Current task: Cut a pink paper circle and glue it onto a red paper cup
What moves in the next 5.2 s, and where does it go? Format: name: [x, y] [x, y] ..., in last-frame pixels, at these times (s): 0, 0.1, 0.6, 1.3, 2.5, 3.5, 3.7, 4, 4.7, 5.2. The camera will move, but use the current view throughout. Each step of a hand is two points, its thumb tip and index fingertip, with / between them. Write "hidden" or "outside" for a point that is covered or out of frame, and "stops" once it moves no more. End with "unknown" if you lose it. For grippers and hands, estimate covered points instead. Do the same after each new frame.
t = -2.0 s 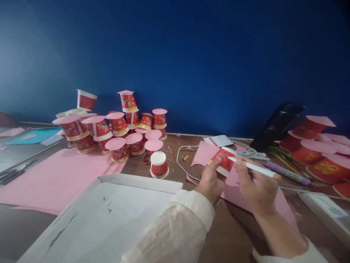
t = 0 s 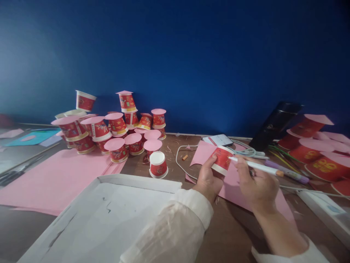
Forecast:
red paper cup: [221, 160] [221, 160] [222, 160] [223, 161] [230, 164] [219, 156] [218, 156] [217, 155] [220, 157] [220, 158]
left hand: [217, 155]/[218, 153] [217, 155]/[218, 152] [219, 155]/[220, 154] [219, 155]/[220, 153] [224, 157]/[228, 154] [224, 156]/[223, 151] [221, 155]/[222, 150] [222, 155]/[221, 150] [225, 157]/[221, 153] [225, 157]/[222, 153]

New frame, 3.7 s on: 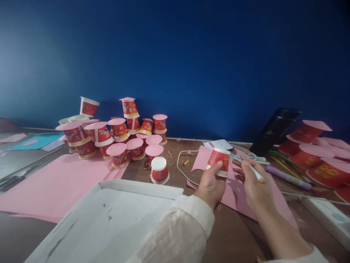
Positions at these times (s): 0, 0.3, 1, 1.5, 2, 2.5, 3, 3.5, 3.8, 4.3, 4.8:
white marker with orange end: [253, 170] [253, 172] [254, 177] [255, 179] [256, 179] [258, 180] [260, 182] [258, 182] [249, 182] [244, 179] [247, 179]
left hand: [223, 161]/[223, 156] [223, 161]/[223, 156] [226, 163]/[222, 159] [226, 163]/[223, 159] [226, 163]/[224, 158] [228, 166]/[226, 158] [228, 165]/[225, 158] [229, 165]/[227, 160] [231, 166]/[228, 162] [230, 166]/[226, 166] [231, 166]/[227, 163]

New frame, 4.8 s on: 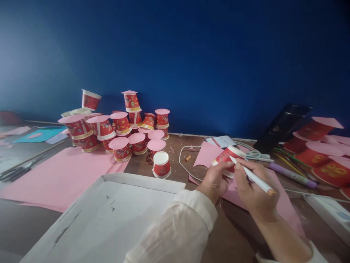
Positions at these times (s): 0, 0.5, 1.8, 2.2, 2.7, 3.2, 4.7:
white marker with orange end: [252, 175] [251, 175] [254, 174] [253, 174] [254, 174] [255, 174] [262, 165]
left hand: [235, 162]/[231, 159] [234, 162]/[231, 158] [233, 162]/[229, 157] [232, 161]/[229, 158] [231, 161]/[229, 158] [230, 159]/[229, 155] [229, 158]/[232, 155]
right hand: [238, 166]/[237, 160] [238, 165]/[238, 160] [241, 163]/[241, 160] [241, 164]/[241, 160] [242, 163]/[240, 160] [243, 163]/[242, 161] [251, 157]/[254, 151]

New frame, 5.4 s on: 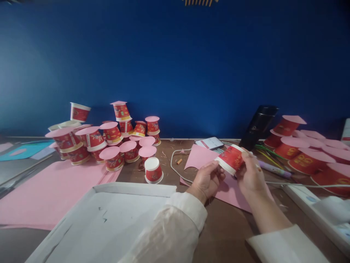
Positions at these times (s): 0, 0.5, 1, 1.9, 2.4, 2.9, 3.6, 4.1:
red paper cup: [231, 159] [232, 159] [216, 152] stops
white marker with orange end: [253, 161] [248, 162] [246, 164] [237, 165] [240, 164] [240, 164] [238, 164] [242, 164]
left hand: [219, 161]/[219, 161] [235, 171]/[235, 171] [217, 159]/[217, 162] [218, 160]/[219, 164] [219, 160]/[220, 164] [219, 160]/[220, 165] [220, 160]/[221, 166] [219, 160]/[219, 164]
right hand: [242, 152]/[239, 147] [237, 153]/[236, 151] [237, 157]/[235, 149] [226, 160]/[222, 160] [227, 160]/[224, 159] [227, 159]/[225, 159] [227, 159]/[225, 159] [230, 159]/[229, 159]

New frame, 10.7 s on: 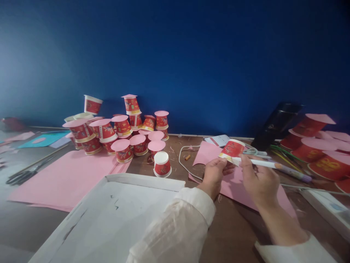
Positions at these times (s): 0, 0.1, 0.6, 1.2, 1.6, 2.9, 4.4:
red paper cup: [232, 151] [233, 151] [233, 151] [230, 151] [231, 151] [232, 151] [241, 153]

